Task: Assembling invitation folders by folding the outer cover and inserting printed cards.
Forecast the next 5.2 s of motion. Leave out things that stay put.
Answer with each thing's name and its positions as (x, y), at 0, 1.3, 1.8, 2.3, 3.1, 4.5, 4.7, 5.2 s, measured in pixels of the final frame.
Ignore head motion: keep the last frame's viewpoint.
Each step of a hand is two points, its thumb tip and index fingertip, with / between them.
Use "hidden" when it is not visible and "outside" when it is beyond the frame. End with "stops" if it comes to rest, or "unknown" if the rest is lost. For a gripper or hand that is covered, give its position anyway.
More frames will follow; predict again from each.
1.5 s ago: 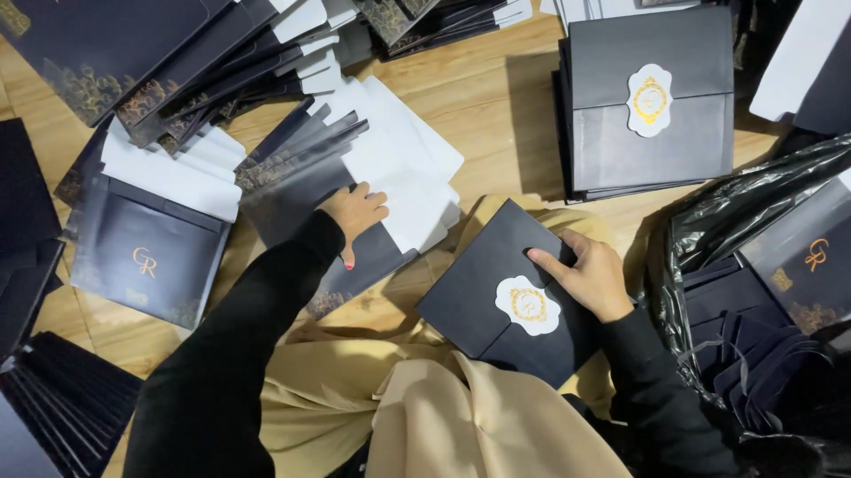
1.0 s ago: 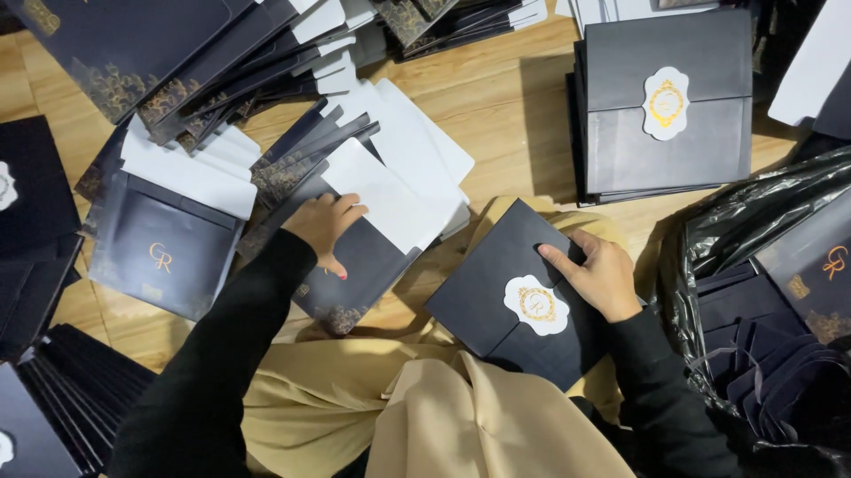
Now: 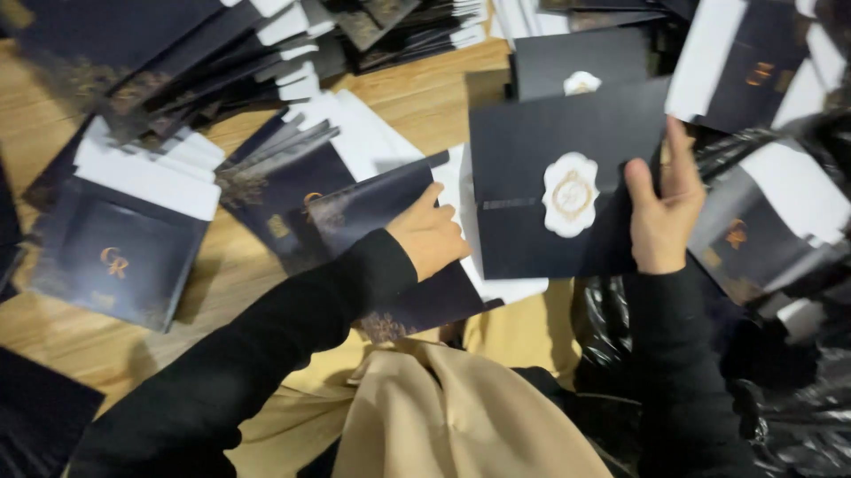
dark invitation card with white and gold seal: (569, 183) (582, 305) (576, 286) (581, 295) (571, 296) (562, 274) (563, 272) (572, 272)
navy GR envelope with white flap: (406, 250) (434, 296) (432, 296) (437, 303) (434, 304) (442, 293) (445, 290) (448, 289)
left hand: (438, 249)/(444, 261) (472, 301)/(485, 278) (480, 299)/(484, 280) (488, 299)/(482, 281) (500, 268)/(496, 241) (465, 292)/(504, 272) (473, 291)/(504, 272) (486, 288)/(501, 277)
right hand: (627, 161)/(668, 122) (638, 271)/(657, 244) (633, 259)/(657, 232) (637, 271)/(663, 244) (628, 272)/(651, 244) (604, 245)/(620, 208) (602, 245)/(619, 210) (609, 245)/(626, 213)

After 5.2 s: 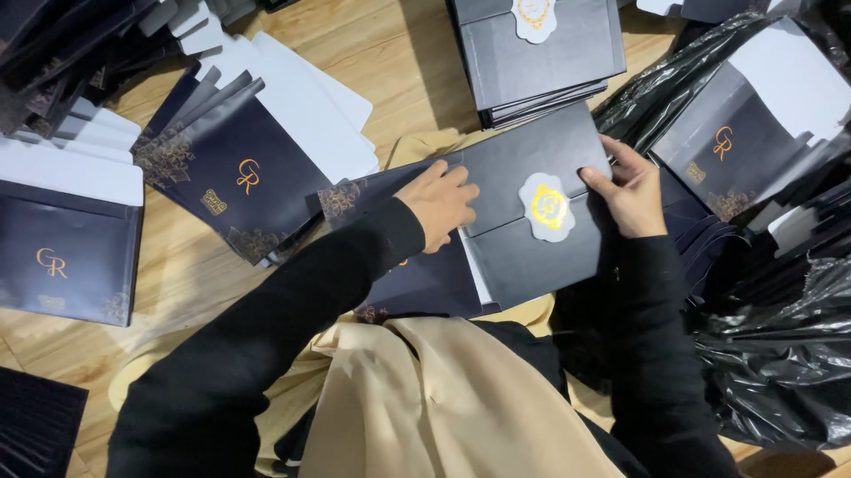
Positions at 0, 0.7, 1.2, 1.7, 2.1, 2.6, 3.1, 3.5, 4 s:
dark invitation card with white and gold seal: (537, 208) (500, 240) (512, 238) hidden hidden hidden hidden hidden hidden
navy GR envelope with white flap: (402, 244) (412, 248) (426, 245) (333, 219) (60, 273) stops
dark invitation card with white and gold seal: (536, 24) (536, 24) (536, 24) (536, 24) (536, 24) (514, 29) (408, 72) (394, 83) (421, 78)
navy GR envelope with white flap: (255, 170) (255, 170) (255, 170) (255, 170) (255, 170) (255, 170) (255, 170) (263, 194) (310, 194)
left hand: (444, 238)/(459, 224) (467, 240)/(468, 232) (378, 221)/(337, 204) (271, 248)/(259, 241) (11, 327)/(6, 368) (405, 101)/(396, 91) (366, 161)/(351, 121) (290, 186)/(293, 173) (370, 210)/(366, 199)
right hand: (575, 173)/(591, 134) (505, 216)/(532, 186) (524, 247)/(544, 224) (455, 216)/(457, 186) (562, 104)/(576, 80) (543, 40)/(587, 3) (461, 50)/(485, 25) (445, 52)/(458, 32) (496, 44)/outside

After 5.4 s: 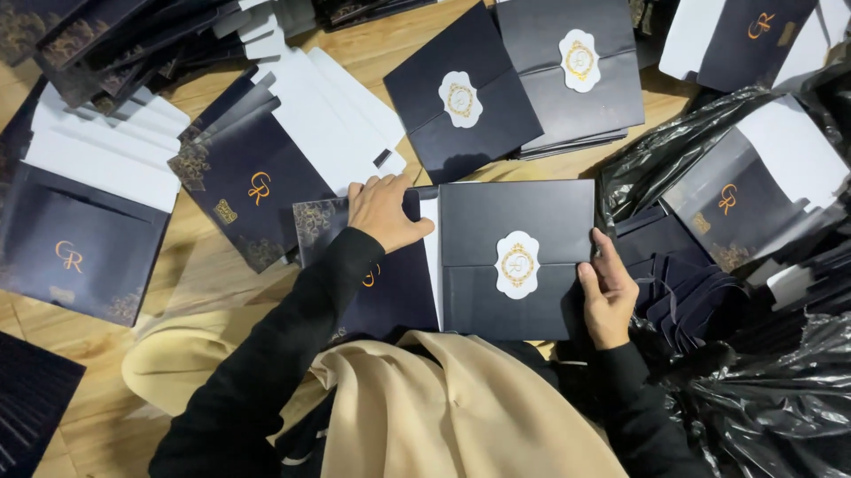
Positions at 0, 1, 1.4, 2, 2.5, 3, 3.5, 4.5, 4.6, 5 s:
dark invitation card with white and gold seal: (517, 260) (513, 270) (511, 279) (508, 262) (477, 257) (452, 222) (431, 197) (434, 227) (435, 226) (417, 246)
navy GR envelope with white flap: (370, 268) (369, 274) (370, 279) (364, 271) (343, 278) (351, 249) (332, 248) (352, 276) (352, 275) (367, 279)
left hand: (428, 224)/(411, 202) (435, 221)/(433, 196) (434, 219)/(430, 206) (429, 201)/(439, 181) (390, 202)/(384, 178) (278, 242)/(284, 245) (233, 242)/(261, 244) (370, 242)/(376, 235) (370, 241)/(372, 237) (389, 247)/(381, 244)
right hand: (583, 265)/(597, 234) (458, 198)/(464, 192) (456, 205)/(462, 206) (517, 235)/(570, 195) (495, 256)/(543, 209) (500, 201)/(511, 159) (485, 170)/(491, 135) (474, 181)/(470, 157) (474, 180)/(469, 157) (432, 229)/(426, 219)

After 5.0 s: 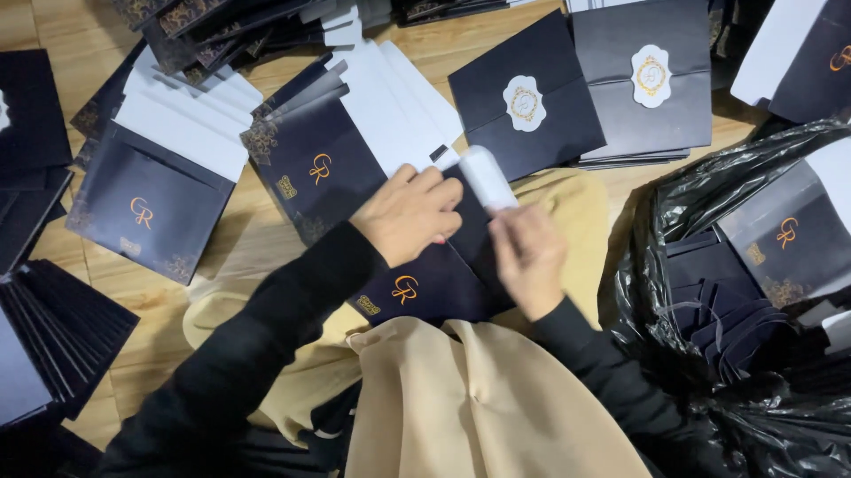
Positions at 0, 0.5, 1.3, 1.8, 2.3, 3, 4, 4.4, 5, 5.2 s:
navy GR envelope with white flap: (415, 268) (402, 262) (84, 205) (165, 168) stops
dark invitation card with white and gold seal: (525, 101) (525, 101) (525, 101) (525, 101) (520, 112) (517, 116) (569, 114) (583, 130) (599, 263) (582, 261)
navy GR envelope with white flap: (324, 162) (324, 162) (324, 162) (324, 162) (324, 162) (348, 168) (335, 195) (403, 185) (450, 260) (439, 246)
left hand: (444, 238)/(437, 234) (359, 245)/(334, 220) (61, 244)/outside (130, 218)/(154, 238) (372, 183)/(345, 142) (324, 189)/(376, 150) (339, 195)/(342, 186) (441, 184)/(446, 189) (493, 256)/(501, 264) (484, 247)/(496, 251)
right hand: (491, 225)/(488, 215) (443, 240)/(437, 227) (455, 213)/(461, 185) (428, 211)/(424, 185) (570, 99)/(600, 83) (554, 107)/(577, 100) (615, 129)/(630, 117) (644, 133)/(692, 84) (661, 263)/(695, 224) (638, 266)/(675, 227)

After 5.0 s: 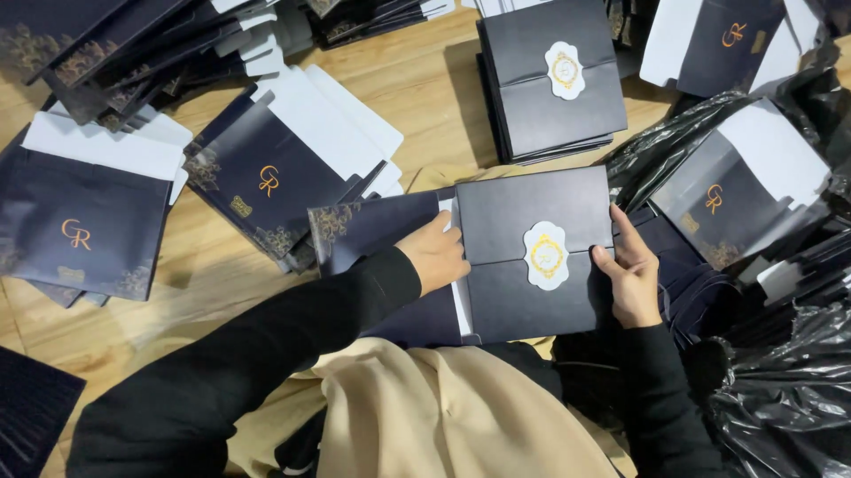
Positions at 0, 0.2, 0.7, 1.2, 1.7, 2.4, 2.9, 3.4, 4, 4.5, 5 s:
dark invitation card with white and gold seal: (539, 254) (522, 254) (514, 268) (505, 273) (498, 278) (479, 261) (482, 250) (507, 213) (466, 217) (431, 238) (423, 256)
navy GR envelope with white flap: (390, 272) (376, 260) (372, 270) (366, 278) (363, 287) (345, 281) (324, 280) (316, 248) (327, 271) (315, 315) (313, 308)
left hand: (435, 261)/(445, 268) (426, 254)/(438, 256) (439, 285)/(435, 263) (430, 238)/(423, 227) (424, 241)/(424, 235) (406, 243)/(406, 243) (399, 230)/(394, 229) (265, 205)/(175, 125) (243, 224)/(199, 200) (366, 269)/(370, 244) (377, 253)/(358, 252)
right hand: (594, 245)/(618, 204) (573, 251)/(600, 209) (468, 206)/(469, 182) (448, 214)/(447, 202) (438, 228)/(439, 211) (522, 262)/(550, 231) (545, 226)/(560, 210) (575, 192)/(592, 179) (522, 192)/(534, 175) (471, 198)/(477, 180) (456, 231)/(468, 221)

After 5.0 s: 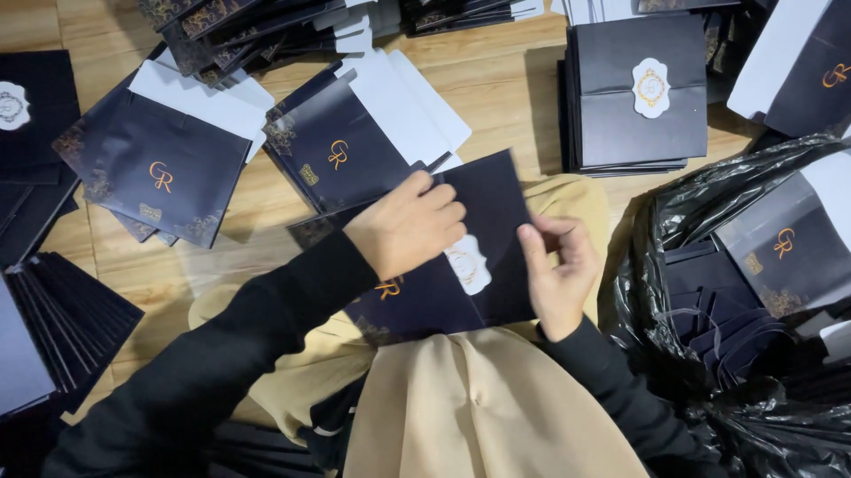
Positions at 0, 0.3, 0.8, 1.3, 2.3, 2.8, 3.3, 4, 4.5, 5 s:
dark invitation card with white and gold seal: (487, 244) (485, 235) (471, 228) (506, 199) hidden hidden hidden hidden hidden hidden
navy GR envelope with white flap: (386, 272) (382, 267) (410, 276) (439, 237) (141, 192) (142, 175) (130, 179) stops
dark invitation card with white and gold seal: (645, 88) (645, 88) (645, 88) (645, 88) (645, 88) (645, 88) (648, 98) (548, 89) (505, 147) (493, 140)
navy GR envelope with white flap: (343, 149) (343, 149) (343, 149) (343, 149) (343, 149) (343, 149) (343, 149) (343, 149) (357, 158) (358, 173)
left hand: (442, 234)/(426, 230) (451, 219)/(433, 225) (442, 243)/(439, 241) (332, 254)/(305, 231) (74, 243)/(63, 240) (224, 221)/(138, 160) (335, 157)/(306, 94) (499, 109)/(497, 100) (345, 194)/(386, 132) (341, 187)/(368, 141)
right hand: (524, 225)/(539, 217) (520, 220)/(523, 209) (512, 207)/(505, 202) (565, 188)/(560, 175) (477, 187)/(482, 165) (474, 206)/(477, 181) (655, 112)/(709, 103) (578, 97)/(624, 87) (557, 117)/(561, 119) (544, 113)/(548, 119)

